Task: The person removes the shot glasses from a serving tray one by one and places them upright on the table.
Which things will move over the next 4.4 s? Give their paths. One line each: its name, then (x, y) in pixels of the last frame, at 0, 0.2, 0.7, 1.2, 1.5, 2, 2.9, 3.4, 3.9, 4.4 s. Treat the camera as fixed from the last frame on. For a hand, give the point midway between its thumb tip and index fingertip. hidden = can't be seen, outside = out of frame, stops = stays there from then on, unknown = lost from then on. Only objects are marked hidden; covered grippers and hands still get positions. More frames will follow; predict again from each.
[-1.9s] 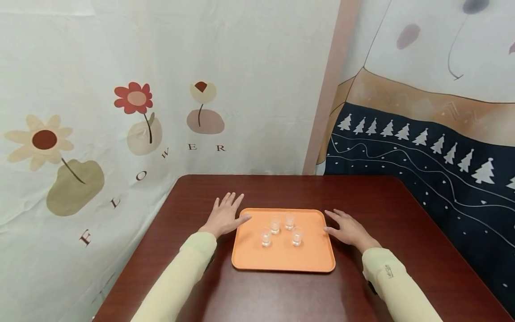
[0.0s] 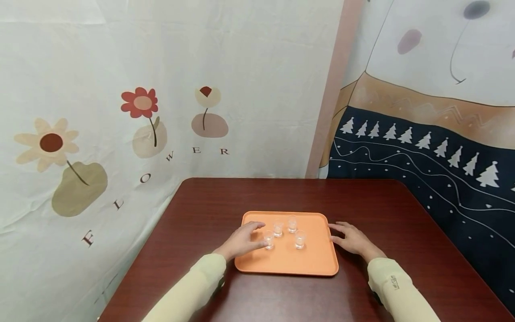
clear shot glass: (270, 242) (270, 242) (270, 242) (268, 240) (258, 229) (237, 206) (230, 209) stops
left hand: (260, 234) (261, 236) (263, 239) (261, 239) (252, 227) (230, 206) (222, 205) (225, 193) (239, 193) (254, 205)

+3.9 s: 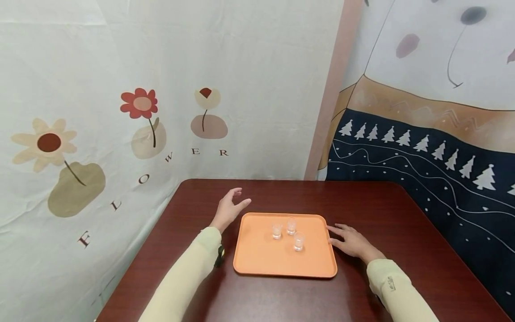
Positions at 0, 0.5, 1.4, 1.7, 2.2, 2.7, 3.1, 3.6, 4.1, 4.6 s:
clear shot glass: (277, 233) (277, 233) (277, 233) (277, 233) (277, 232) (273, 228) (262, 218) (245, 216) (231, 218) (226, 220)
left hand: (239, 194) (253, 207) (266, 224) (268, 226) (270, 230) (266, 225) (255, 218) (239, 215) (224, 216) (219, 218)

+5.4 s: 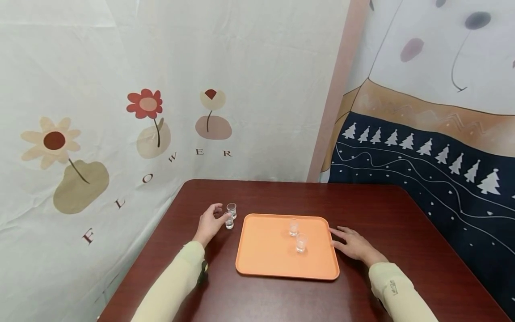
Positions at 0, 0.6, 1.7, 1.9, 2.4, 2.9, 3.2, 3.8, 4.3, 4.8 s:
clear shot glass: (294, 229) (294, 229) (294, 229) (294, 229) (294, 229) (291, 228) (284, 220) (265, 216) (248, 218) (233, 228)
left hand: (218, 210) (237, 200) (277, 220) (282, 223) (288, 228) (285, 226) (278, 221) (259, 216) (242, 219) (226, 227)

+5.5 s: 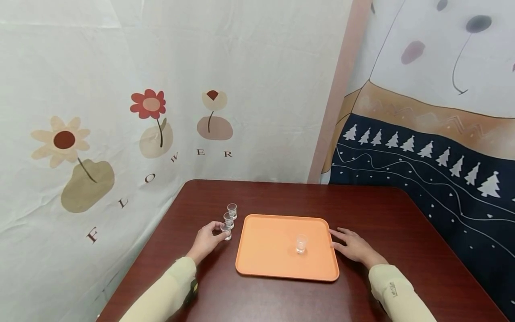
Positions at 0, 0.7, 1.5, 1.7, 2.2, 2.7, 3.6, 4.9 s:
clear shot glass: (301, 246) (301, 246) (301, 246) (301, 246) (301, 246) (300, 245) (280, 234) (228, 238)
left hand: (219, 231) (225, 212) (272, 223) (279, 229) (293, 240) (295, 244) (275, 233) (222, 238)

